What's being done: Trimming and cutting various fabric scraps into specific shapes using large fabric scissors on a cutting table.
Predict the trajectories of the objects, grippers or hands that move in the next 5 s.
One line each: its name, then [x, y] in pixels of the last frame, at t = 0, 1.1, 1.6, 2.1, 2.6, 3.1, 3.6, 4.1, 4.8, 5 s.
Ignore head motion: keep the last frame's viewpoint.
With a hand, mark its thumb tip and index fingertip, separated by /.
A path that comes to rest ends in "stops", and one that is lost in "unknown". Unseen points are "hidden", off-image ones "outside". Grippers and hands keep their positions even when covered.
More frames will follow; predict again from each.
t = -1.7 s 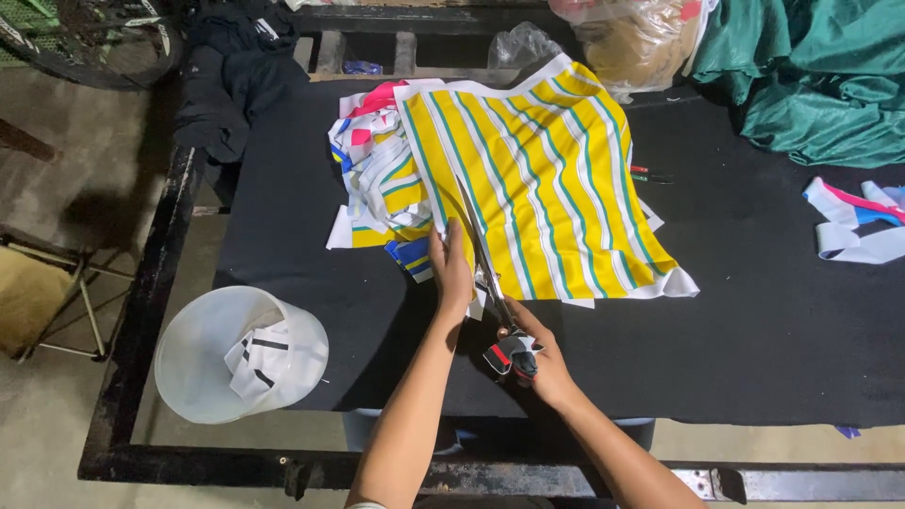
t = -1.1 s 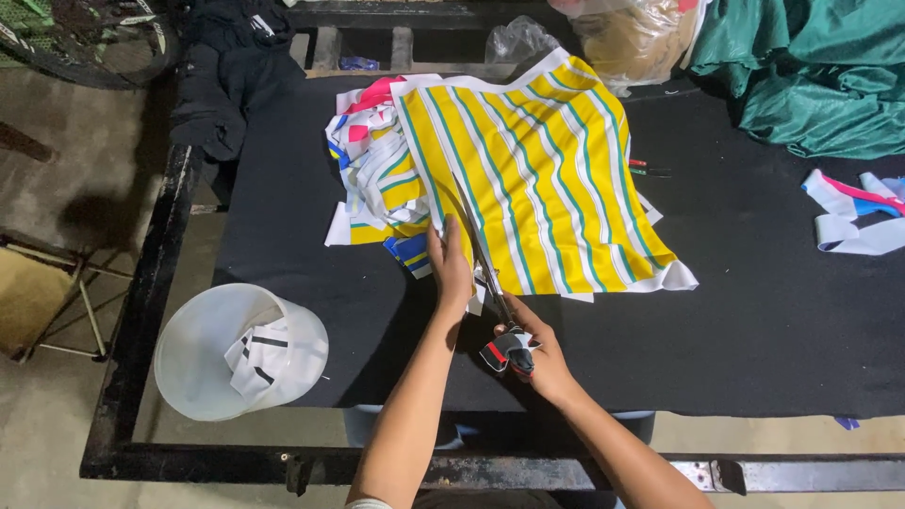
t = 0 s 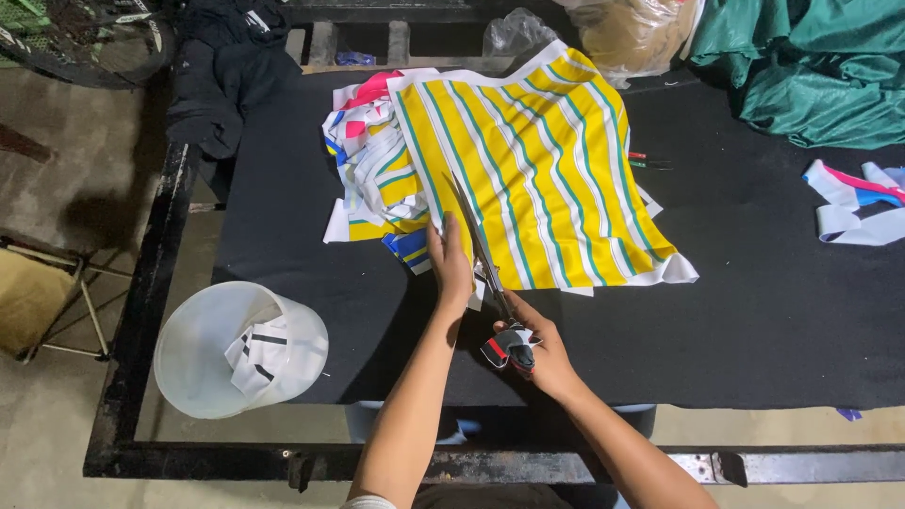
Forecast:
large fabric scissors with wrapped handles: [495, 288] [562, 357] [514, 367] stops
yellow, white and green striped fabric panel: [532, 180] [528, 178] [525, 184] [531, 176] [527, 218] outside [544, 186] [536, 189] stops
left hand: [454, 207]/[441, 199] [431, 213]/[427, 198] [455, 226]/[442, 225] [486, 218]/[477, 245] [502, 231]/[484, 230] outside [475, 210]/[462, 214] [485, 225]/[473, 232] [495, 239]/[476, 245] [488, 241]/[473, 248]
right hand: [496, 324]/[498, 290] [590, 414]/[578, 360] [583, 392]/[552, 345] [639, 268]/[638, 261] [621, 312]/[609, 304] outside [631, 274]/[632, 266] [608, 294]/[610, 277] [565, 300]/[609, 238] [565, 299]/[618, 228]

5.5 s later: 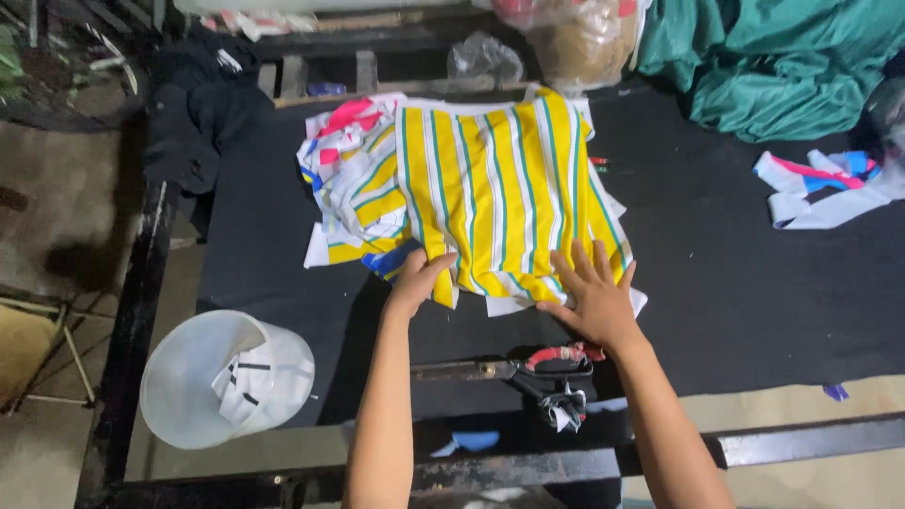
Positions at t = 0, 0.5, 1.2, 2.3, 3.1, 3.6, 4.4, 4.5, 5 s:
large fabric scissors with wrapped handles: [501, 369] [501, 369] [501, 369] [501, 369] [503, 371] [545, 362] [493, 328] [485, 331] [501, 343]
left hand: [466, 243]/[453, 251] [461, 241]/[452, 246] [437, 219]/[428, 219] [434, 227]/[438, 241] [417, 230]/[417, 226] [416, 224]/[411, 222] [423, 226]/[426, 227] [424, 227]/[426, 228] [428, 224]/[430, 236]
right hand: [538, 301]/[548, 252] [540, 302]/[551, 255] [566, 285]/[571, 262] [551, 355]/[538, 309] [536, 395]/[522, 360] [563, 405]/[563, 355] [501, 371]/[511, 322] [497, 361]/[493, 326] [494, 381]/[490, 365]

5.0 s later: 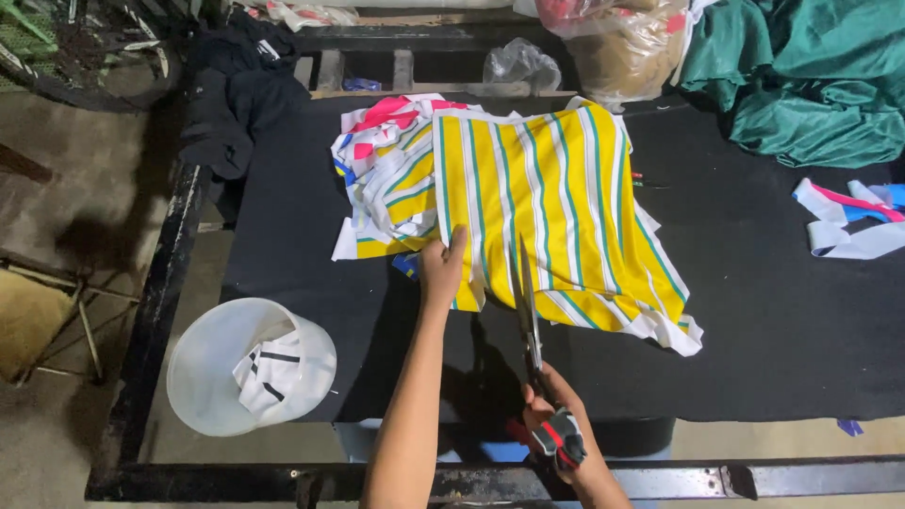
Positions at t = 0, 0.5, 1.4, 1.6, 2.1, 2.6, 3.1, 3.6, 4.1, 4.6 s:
large fabric scissors with wrapped handles: [534, 356] [512, 354] [491, 301] [488, 297] [490, 299] [493, 297] [505, 300] stops
left hand: [465, 229]/[464, 241] [462, 230]/[454, 220] [469, 223]/[455, 211] [476, 222]/[457, 222] [474, 219]/[473, 236] [479, 218]/[479, 227] [492, 217]/[497, 245] [475, 208]/[461, 223] [483, 212]/[472, 221] [477, 220]/[477, 227]
right hand: [526, 396]/[520, 378] [508, 394]/[503, 393] [469, 320]/[477, 296] [469, 316]/[472, 305] [470, 319]/[475, 317] [477, 323]/[478, 314] [489, 334]/[490, 332] [481, 337]/[487, 326] stops

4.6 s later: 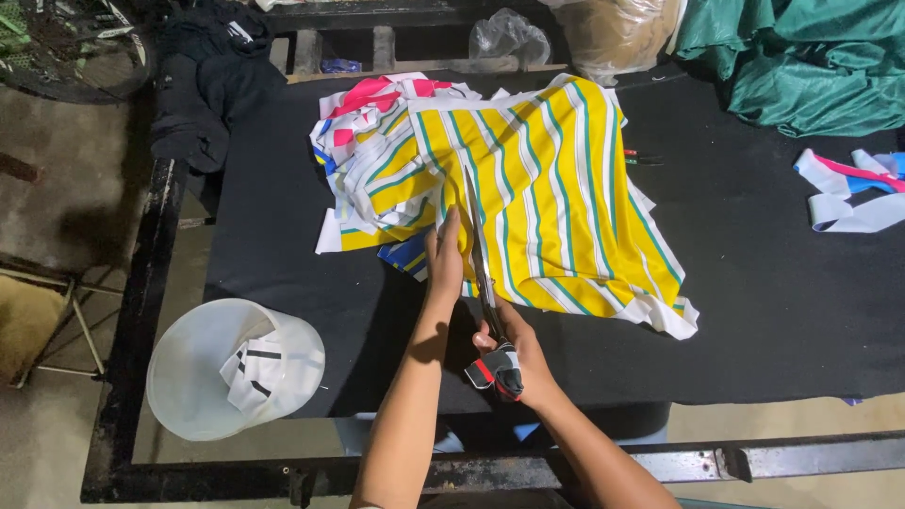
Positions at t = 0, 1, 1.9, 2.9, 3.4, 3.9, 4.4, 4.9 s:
left hand: [459, 211]/[462, 217] [469, 206]/[464, 214] [465, 212]/[456, 222] [466, 212]/[458, 222] [477, 207]/[460, 205] [455, 209]/[444, 200] [464, 182]/[444, 185] [468, 197]/[454, 187]

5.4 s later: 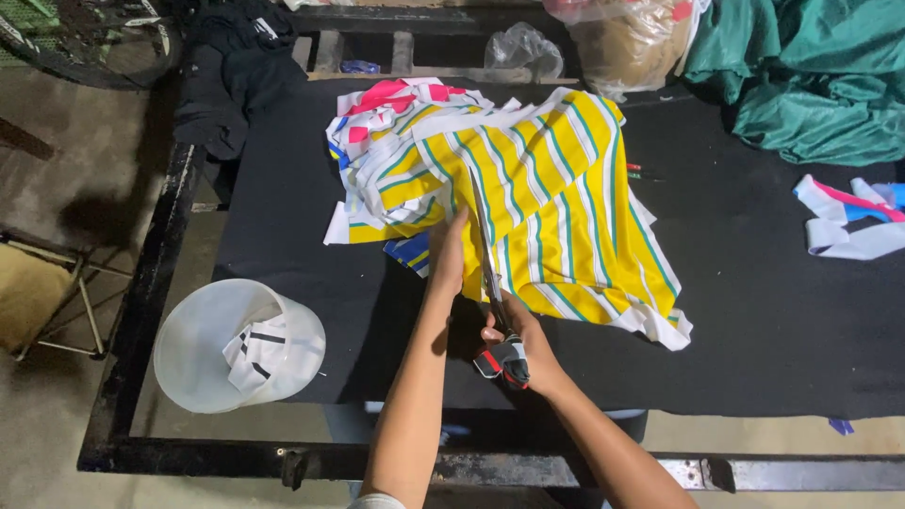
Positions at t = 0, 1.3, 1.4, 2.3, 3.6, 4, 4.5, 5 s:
large fabric scissors with wrapped handles: [492, 286] [499, 290] [500, 288] [499, 289] [501, 286] [500, 287] [500, 287] [549, 368]
left hand: [472, 200]/[465, 208] [467, 204]/[462, 195] [466, 204]/[462, 195] [467, 203]/[465, 196] [473, 208]/[476, 205] [473, 206]/[474, 205] [470, 206]/[471, 206] [451, 210]/[446, 200]
right hand: [478, 326]/[481, 302] [485, 327]/[485, 300] [485, 328]/[484, 302] [482, 327]/[482, 309] [483, 320]/[487, 317] [482, 319]/[486, 316] [485, 320]/[484, 308] [538, 413]/[529, 357]

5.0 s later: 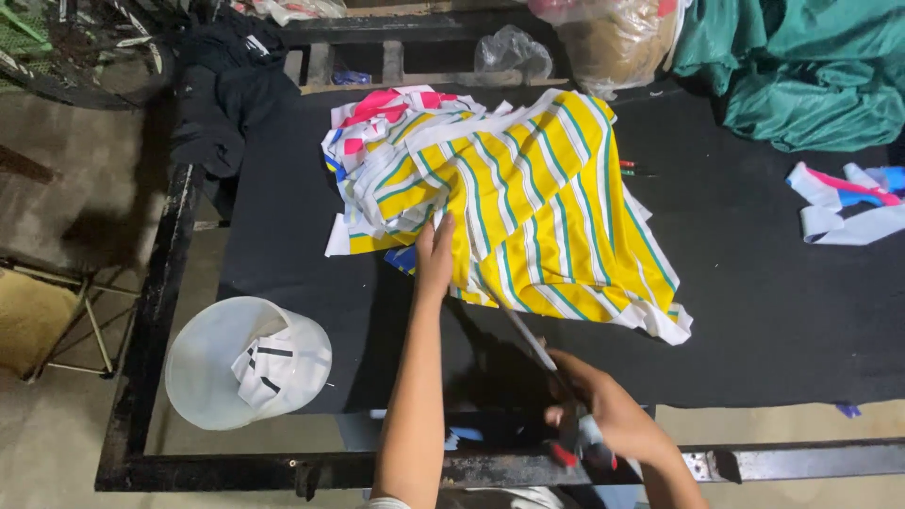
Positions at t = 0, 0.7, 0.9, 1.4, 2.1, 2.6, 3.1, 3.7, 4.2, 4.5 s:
large fabric scissors with wrapped handles: [552, 368] [483, 340] [491, 343] stops
yellow, white and green striped fabric panel: [544, 212] [542, 210] [539, 212] [533, 205] [573, 73] [515, 192] [520, 201] [533, 235] [537, 243] [560, 285]
left hand: [448, 217]/[442, 206] [482, 235]/[439, 219] [482, 239]/[463, 235] [461, 216]/[450, 215] [498, 67]/[466, 41] [472, 233]/[438, 223] [443, 264]/[416, 244] [430, 155]/[411, 138] [430, 171]/[435, 161] [437, 217]/[447, 215]
right hand: [543, 411]/[532, 356] [542, 359]/[489, 326] [531, 361]/[510, 310] [617, 311]/[619, 295] [699, 122]/[706, 65] [596, 280]/[597, 251] [611, 307]/[616, 285] [616, 210]/[630, 185] [626, 230]/[632, 218] [675, 218]/[676, 215]

